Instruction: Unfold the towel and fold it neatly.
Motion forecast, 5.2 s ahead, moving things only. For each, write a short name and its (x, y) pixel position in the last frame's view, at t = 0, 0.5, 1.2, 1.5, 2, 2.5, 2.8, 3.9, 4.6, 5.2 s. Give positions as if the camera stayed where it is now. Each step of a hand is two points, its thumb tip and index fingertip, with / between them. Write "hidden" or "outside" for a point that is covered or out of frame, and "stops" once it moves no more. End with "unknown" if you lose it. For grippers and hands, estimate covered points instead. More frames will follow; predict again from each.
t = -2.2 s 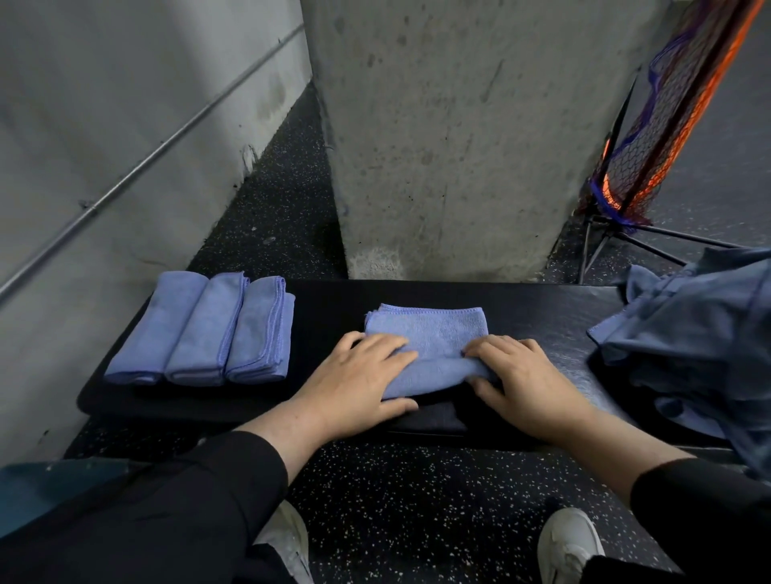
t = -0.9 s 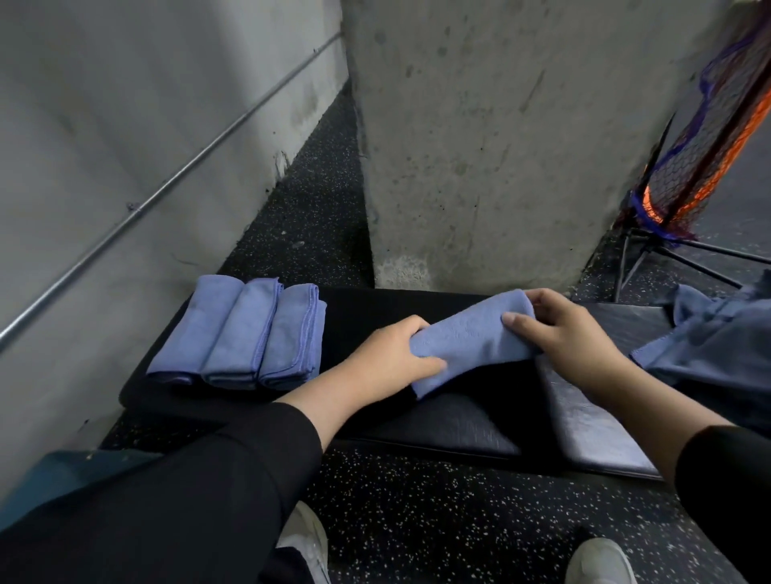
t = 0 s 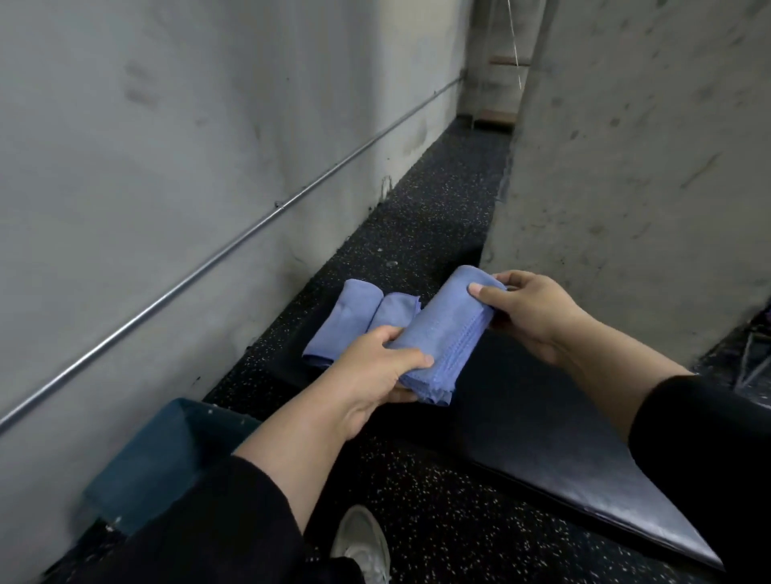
blue microfiber towel: (446, 332) (389, 324) (395, 303) (378, 321) stops
blue Yoga Fitness towel: outside outside outside outside outside outside outside (624, 428) (656, 411) (668, 378)
left hand: (432, 358)/(427, 343) (372, 333)/(354, 319) (401, 307)/(396, 296) (545, 315)/(538, 302) outside outside outside (578, 316)/(590, 328) (634, 313)/(625, 331) (556, 262)/(536, 288)
right hand: (471, 287)/(476, 288) (402, 291)/(408, 278) (481, 285)/(474, 286) (607, 356)/(599, 351) outside outside outside (604, 366)/(595, 375) (637, 356)/(634, 357) outside

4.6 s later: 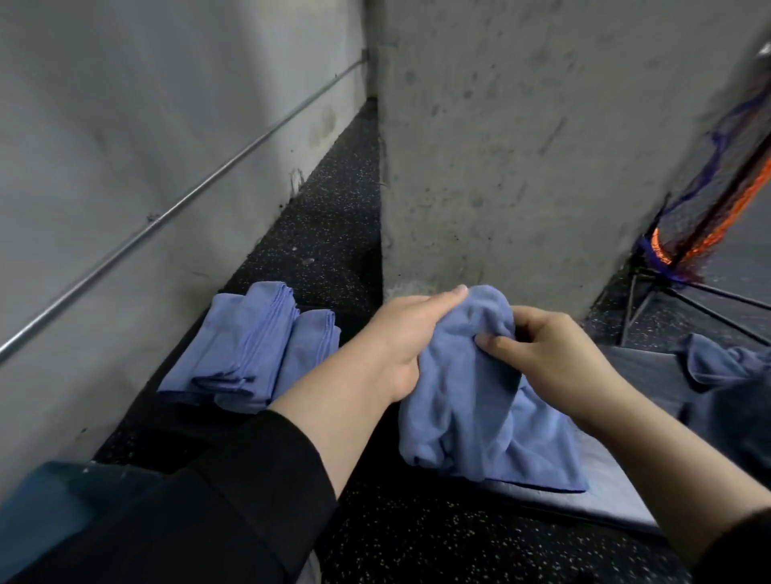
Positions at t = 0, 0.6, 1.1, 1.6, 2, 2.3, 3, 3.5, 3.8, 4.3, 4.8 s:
blue Yoga Fitness towel: (479, 397) (470, 359) (483, 431) (477, 407) (471, 410) (473, 387) (477, 365) (466, 369) (469, 370) (489, 370) (479, 389)
left hand: (472, 293)/(472, 311) (393, 251)/(382, 280) (436, 355)/(436, 370) (460, 358)/(465, 362) (451, 357)/(439, 365) (447, 277)/(436, 308) (456, 309)/(462, 318) (426, 297)/(436, 303) (413, 302)/(426, 308) (409, 310)/(422, 316) (416, 335)/(429, 343)
right hand: (479, 336)/(477, 338) (600, 323)/(624, 336) (591, 369)/(612, 394) (542, 361)/(540, 367) (518, 374)/(538, 381) (554, 322)/(554, 337) (539, 318)/(541, 346) (582, 294)/(558, 311) (572, 314)/(564, 332) (616, 325)/(604, 340) (591, 391)/(582, 398)

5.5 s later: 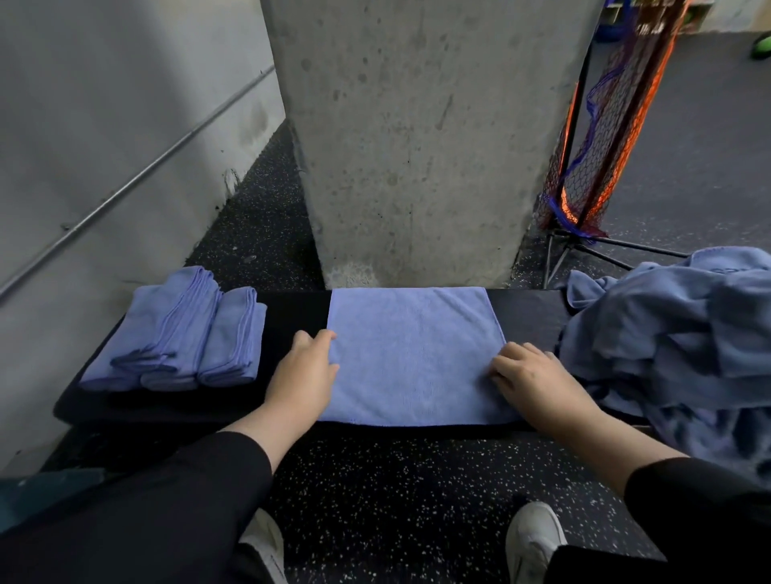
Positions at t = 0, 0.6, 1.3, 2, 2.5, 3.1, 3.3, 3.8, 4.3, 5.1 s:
blue Yoga Fitness towel: (416, 355) (414, 358) (413, 355) (415, 349) (416, 360) (415, 344) (415, 346) (414, 387) (413, 350) (414, 379)
left hand: (330, 364)/(327, 336) (334, 415)/(341, 401) (345, 414)/(315, 411) (353, 395)/(339, 406) (349, 384)/(318, 396) (327, 304)/(325, 318) (338, 304)/(326, 320) (328, 358)/(310, 370) (319, 270)/(326, 283) (337, 339)/(322, 354)
right hand: (495, 381)/(497, 381) (518, 417)/(510, 405) (513, 383)/(519, 389) (510, 371)/(517, 378) (515, 383)/(531, 392) (503, 303)/(512, 316) (486, 315)/(496, 328) (502, 376)/(518, 387) (495, 281)/(484, 290) (488, 354)/(491, 368)

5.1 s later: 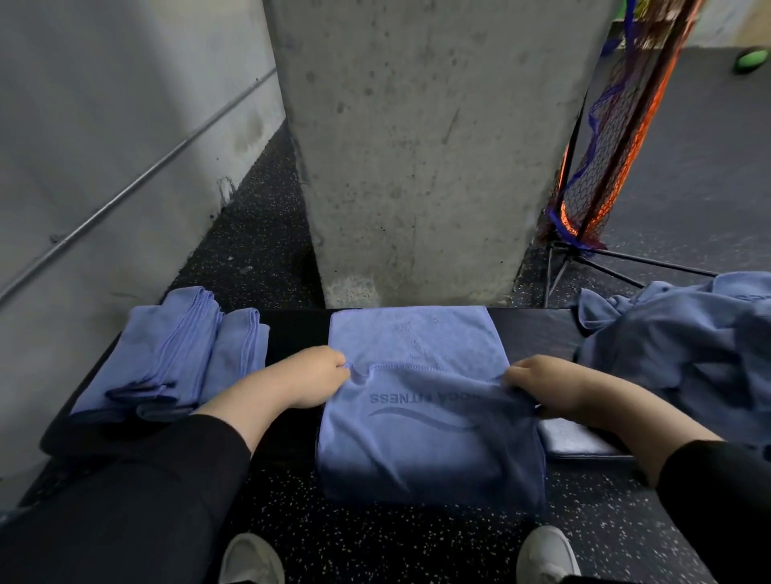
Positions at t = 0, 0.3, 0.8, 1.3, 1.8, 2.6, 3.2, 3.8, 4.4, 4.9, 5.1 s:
blue Yoga Fitness towel: (428, 407) (429, 407) (423, 396) (423, 413) (426, 414) (422, 376) (428, 299) (438, 352) (421, 393) (418, 388) (416, 375)
left hand: (345, 363)/(331, 381) (337, 344)/(339, 354) (339, 322)/(333, 341) (328, 343)/(323, 355) (329, 329)/(330, 330) (330, 291)/(322, 299) (278, 214)/(291, 224) (289, 245)/(300, 267) (325, 280)/(326, 263) (400, 359)/(398, 326) (396, 344)/(393, 316)
right hand: (504, 380)/(508, 395) (516, 344)/(512, 352) (487, 320)/(488, 335) (495, 339)/(502, 352) (487, 326)/(493, 326) (491, 289)/(506, 293) (556, 221)/(592, 232) (603, 252)/(596, 260) (481, 277)/(505, 254) (425, 369)/(439, 337) (425, 353)/(435, 321)

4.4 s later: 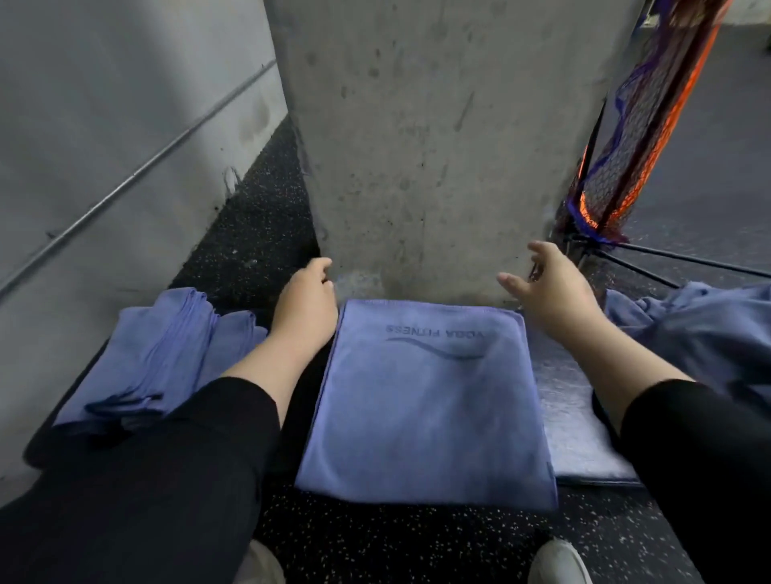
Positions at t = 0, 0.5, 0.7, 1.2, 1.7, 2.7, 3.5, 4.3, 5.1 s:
blue Yoga Fitness towel: (430, 403) (427, 398) (424, 383) (428, 375) (428, 382) (428, 365) (437, 394) stops
left hand: (327, 282)/(328, 262) (408, 367)/(406, 331) (403, 350)/(400, 319) (418, 390)/(417, 346) (421, 443)/(413, 418) (332, 380)/(333, 394) (338, 338)/(335, 350) (420, 385)/(419, 347) (375, 359)/(385, 331)
right hand: (497, 278)/(524, 253) (435, 380)/(450, 343) (434, 360)/(446, 325) (436, 411)/(430, 390) (452, 476)/(446, 448) (543, 398)/(538, 398) (531, 360)/(550, 374) (438, 388)/(454, 355) (458, 412)/(476, 424)

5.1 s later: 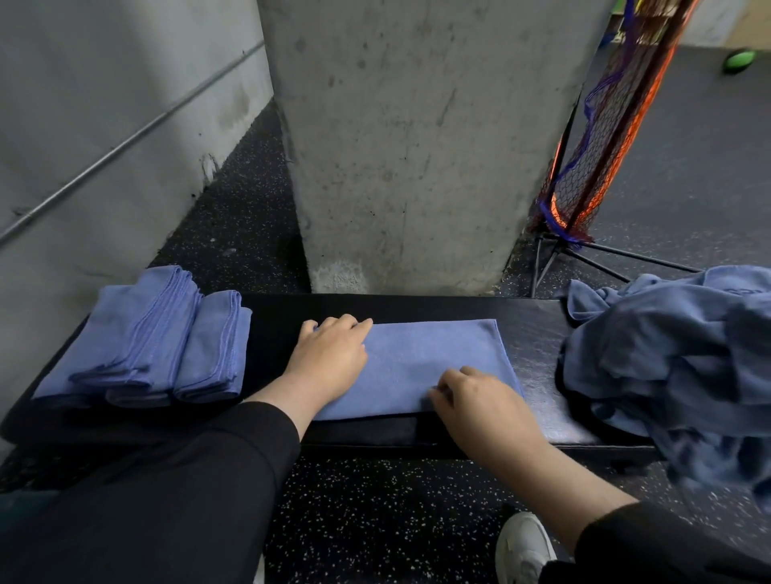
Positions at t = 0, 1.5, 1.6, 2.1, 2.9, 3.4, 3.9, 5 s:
blue Yoga Fitness towel: (412, 367) (386, 340) (387, 336) (385, 379) (391, 361) (391, 365) (386, 362) (391, 347)
left hand: (357, 338)/(367, 313) (378, 423)/(377, 384) (361, 387)/(359, 383) (359, 365)/(368, 365) (373, 339)/(378, 318) (377, 369)/(372, 328) (364, 397)/(368, 372) (379, 371)/(363, 320)
right hand: (435, 385)/(451, 397) (421, 372)/(436, 382) (422, 367)/(436, 376) (424, 380)/(424, 390) (420, 317)/(437, 322) (411, 371)/(404, 337) (419, 381)/(419, 375) (414, 370)/(411, 330)

